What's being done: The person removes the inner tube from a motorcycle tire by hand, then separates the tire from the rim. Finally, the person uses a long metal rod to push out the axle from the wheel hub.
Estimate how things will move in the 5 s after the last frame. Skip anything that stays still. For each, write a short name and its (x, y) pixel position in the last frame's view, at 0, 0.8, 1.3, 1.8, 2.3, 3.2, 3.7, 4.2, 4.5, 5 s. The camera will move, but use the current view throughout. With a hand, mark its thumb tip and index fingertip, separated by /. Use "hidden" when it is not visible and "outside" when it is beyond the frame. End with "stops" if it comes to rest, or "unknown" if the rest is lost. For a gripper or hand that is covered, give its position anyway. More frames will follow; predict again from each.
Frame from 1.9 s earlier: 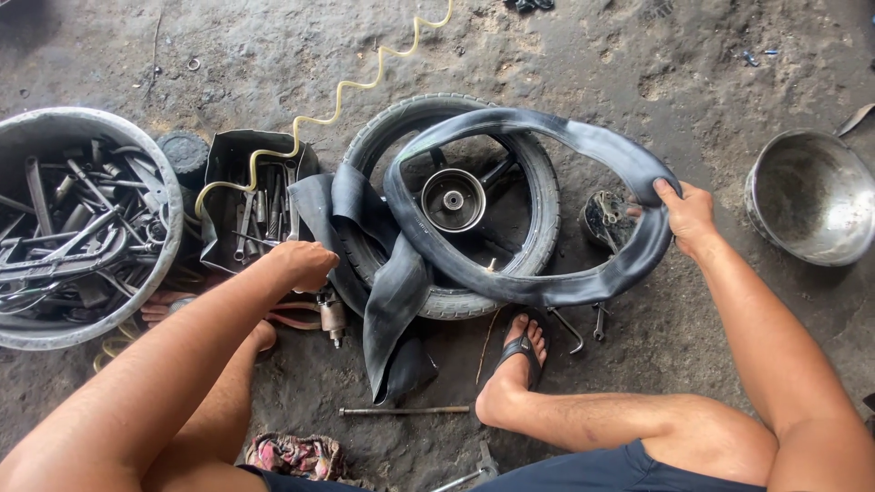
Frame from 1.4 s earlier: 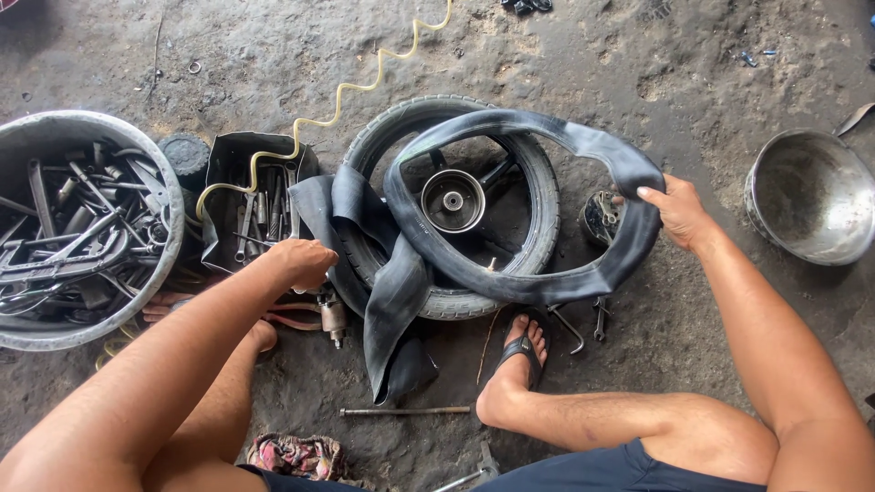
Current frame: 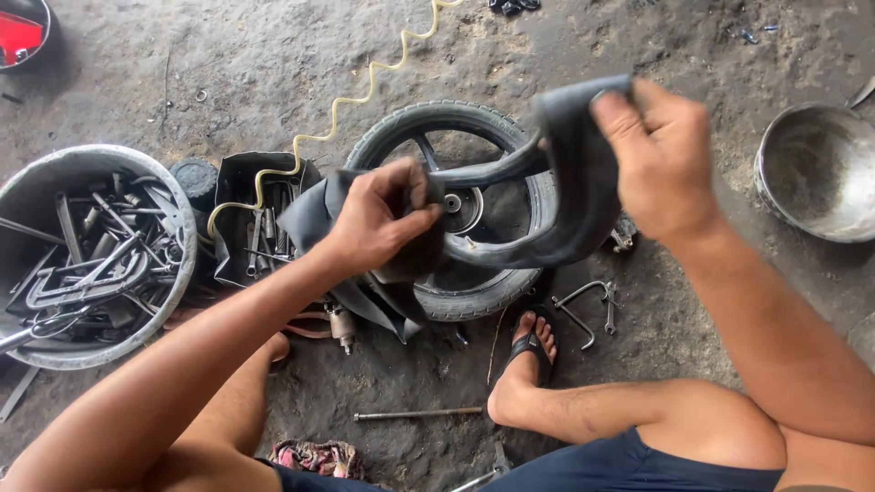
black rubber inner tubes: (547, 219) (722, 147) outside (697, 290) stops
motorcycle tire: (448, 210) (448, 210) (448, 210) (448, 210) (451, 209) (468, 118) (479, 120) (493, 82) (491, 86) (489, 94)
black five-spoke wheel rim: (453, 205) (453, 205) (453, 205) (453, 205) (451, 200) (465, 176) (471, 175) (477, 147) (479, 148) (486, 148)
left hand: (435, 216)/(413, 210) (450, 172)/(463, 137) (380, 310)/(387, 295) (376, 305)/(379, 289) (380, 320)/(383, 305) (438, 144)/(456, 68) (444, 145)/(443, 100) (446, 103)/(430, 70) (445, 113)/(430, 73) (502, 106)/(479, 40)
right hand: (592, 101)/(567, 103) (833, 62)/(863, 24) outside (527, 300)/(522, 275) (481, 302)/(471, 281) (494, 155)/(488, 75) (505, 140)/(504, 91) (486, 117)/(489, 134) (475, 95)/(477, 99) (470, 102)/(463, 105)

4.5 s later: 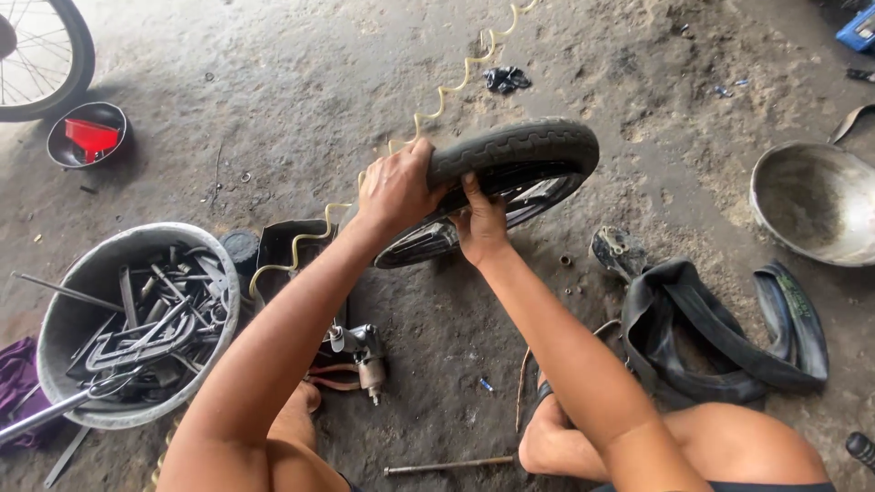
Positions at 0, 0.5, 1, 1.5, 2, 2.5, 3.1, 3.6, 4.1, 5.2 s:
motorcycle tire: (479, 164) (480, 172) (470, 167) (478, 189) (465, 208) (468, 173) (474, 171) (466, 181) (448, 162) (476, 189)
black five-spoke wheel rim: (476, 216) (481, 217) (472, 211) (475, 234) (482, 239) (474, 222) (473, 231) (473, 236) (468, 280) (520, 271)
left hand: (439, 192)/(422, 163) (480, 184)/(455, 135) (452, 128)/(425, 156) (446, 158)/(427, 173) (523, 173)/(481, 163) (484, 133)/(453, 140) (518, 143)/(477, 120) (425, 193)/(391, 193) (391, 124)/(364, 135) (453, 270)/(456, 264)
right hand: (464, 174)/(468, 175) (460, 180)/(456, 183) (447, 193)/(450, 194) (442, 212)/(453, 212) (423, 227)/(438, 219) (417, 235)/(428, 230) (449, 224)/(449, 215) (455, 225)/(458, 225) (472, 236)/(464, 255) (573, 206)/(557, 211)

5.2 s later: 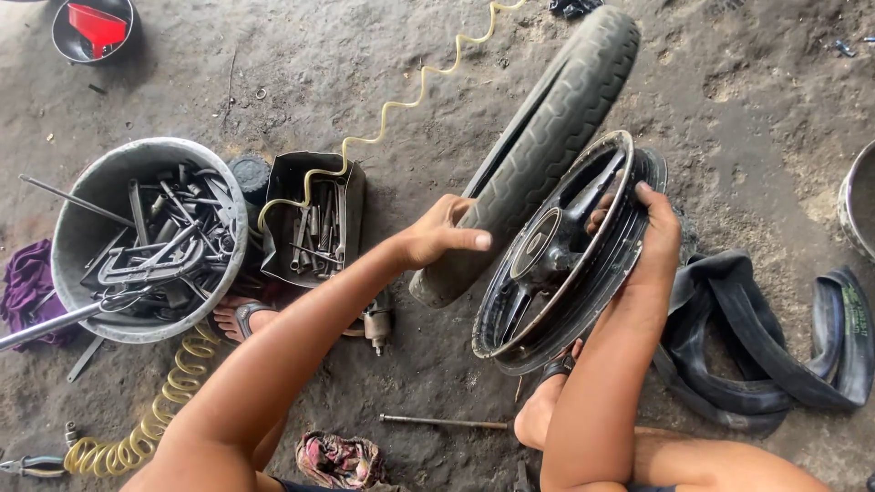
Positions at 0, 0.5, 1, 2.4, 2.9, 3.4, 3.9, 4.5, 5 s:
motorcycle tire: (530, 153) (485, 126) (450, 108) (352, 154) (353, 141) stops
black five-spoke wheel rim: (563, 250) (557, 241) (596, 172) (564, 159) (551, 197) (564, 181) (512, 204) (498, 200) (501, 196)
round drum brake panel: (670, 231) (670, 231) (670, 231) (670, 231) (670, 231) (670, 231) (670, 231) (643, 241) (637, 236)
left hand: (488, 243)/(491, 234) (423, 148)/(411, 169) (389, 92)/(389, 135) (259, 100)/(245, 74) (462, 131)/(476, 80) (528, 169)/(518, 78) (555, 133)/(507, 71) (476, 156)/(475, 103) (486, 163)/(476, 105)
right hand: (645, 183)/(622, 186) (587, 189)/(579, 195) (659, 184)/(651, 198) (561, 181)/(626, 139) (575, 196)/(596, 130) (647, 130)/(586, 87) (538, 155)/(527, 114) (613, 230)/(672, 227) (605, 233)/(655, 211)

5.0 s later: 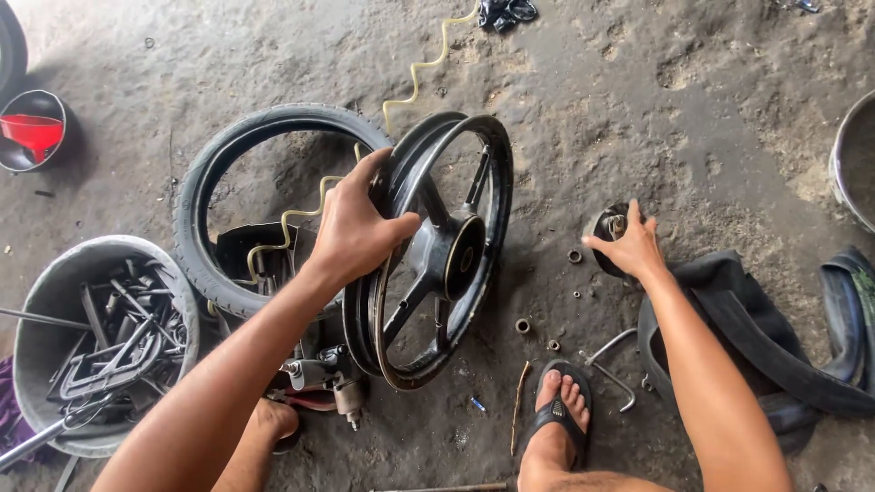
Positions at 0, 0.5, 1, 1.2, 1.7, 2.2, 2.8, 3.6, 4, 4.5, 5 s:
black five-spoke wheel rim: (440, 251) (418, 230) (421, 234) (426, 235) (416, 231) (416, 227) (419, 230) (429, 226) (439, 208) (459, 216) (458, 219)
round drum brake panel: (615, 238) (494, 249) (472, 249) (461, 248) (445, 244) (448, 240) (451, 241) (476, 239) (467, 219) (493, 219) (552, 248)
Y-shaped metal wrench: (602, 359) (602, 359) (602, 359) (602, 359) (602, 359) (602, 359) (602, 359) (618, 333) (608, 339) (578, 328) (604, 327)
small metal spacer: hidden (587, 234) (587, 234) (587, 234) (587, 234) (586, 264) (585, 286) hidden hidden hidden hidden
left hand: (413, 222)/(394, 154) (428, 164)/(400, 122) (438, 177)/(412, 125) (442, 181)/(417, 129) (421, 173)/(395, 123) (400, 164)/(379, 119) (393, 157)/(369, 117) (395, 156)/(371, 112) (427, 130)/(385, 103) (476, 140)/(428, 104) (448, 147)/(417, 104)
right hand: (581, 240)/(633, 203) (490, 252)/(503, 212) (443, 271)/(491, 207) (421, 271)/(476, 196) (412, 287)/(445, 198) (587, 240)/(591, 211) (598, 249)/(587, 266) (579, 341)/(605, 342) (599, 356)/(620, 353) (516, 325)/(523, 312) (691, 383)/(654, 379)

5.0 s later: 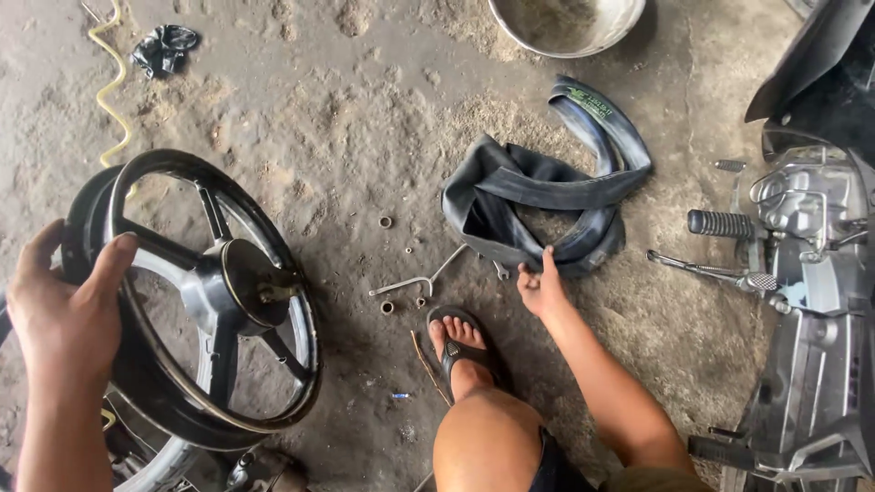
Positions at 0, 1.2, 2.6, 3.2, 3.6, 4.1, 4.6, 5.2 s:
black five-spoke wheel rim: (212, 294) (207, 303) (212, 254) (240, 254) (240, 258) (236, 270) (229, 275) (236, 272)
long metal axle rod: outside outside (457, 425) (364, 370) (238, 378) (103, 331) (149, 338) (202, 330)
left hand: (125, 247)/(54, 230) (110, 270)/(55, 275) (421, 445)/(434, 433) (364, 351)/(371, 355) (286, 358)/(271, 337) (165, 311)/(164, 312) (165, 314)/(166, 313) (206, 315)/(211, 313)
right hand: (554, 248)/(530, 264) (542, 108)/(539, 115) (173, 195)/(159, 166) (180, 224)/(225, 202) (163, 242)/(224, 206) (149, 251)/(217, 217) (146, 255)/(217, 225) (145, 258)/(216, 228)

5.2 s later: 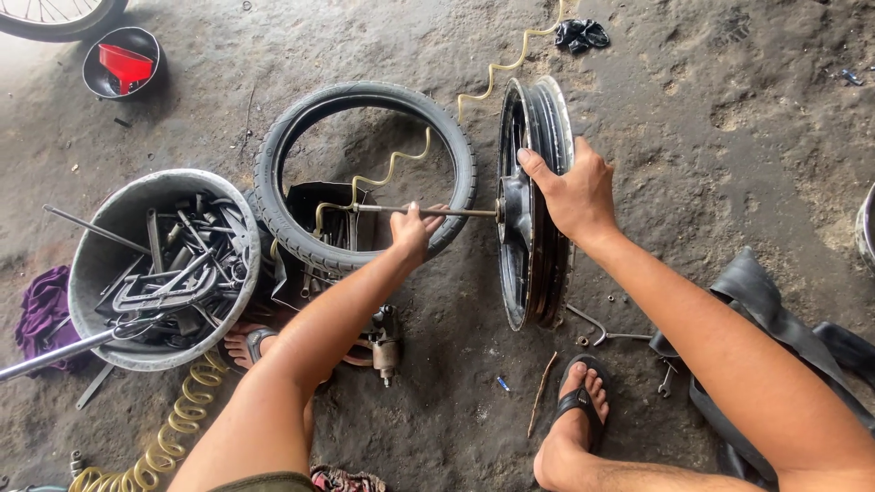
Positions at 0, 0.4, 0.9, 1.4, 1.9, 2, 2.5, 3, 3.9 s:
black five-spoke wheel rim: (533, 205) (527, 203) (534, 204) (541, 200) (539, 209) (538, 207) (540, 209) (539, 211) (516, 228)
long metal axle rod: (421, 210) (421, 199) (420, 208) (425, 208) (455, 213) (455, 211) (461, 214) (461, 212) (459, 225)
left hand: (408, 203)/(408, 204) (408, 192)/(408, 196) (413, 201)/(410, 207) (423, 201)/(419, 205) (469, 208)/(464, 207) (471, 208)/(465, 207) (474, 210)/(472, 211) (477, 205)/(476, 209) (455, 216)/(452, 226)
right hand: (512, 151)/(547, 170) (512, 150)/(547, 169) (598, 134)/(581, 169) (565, 208)/(570, 228) (565, 224)/(571, 239) (564, 224)/(569, 239) (563, 224)/(566, 234) (560, 229)/(559, 235) (543, 226)/(547, 229)

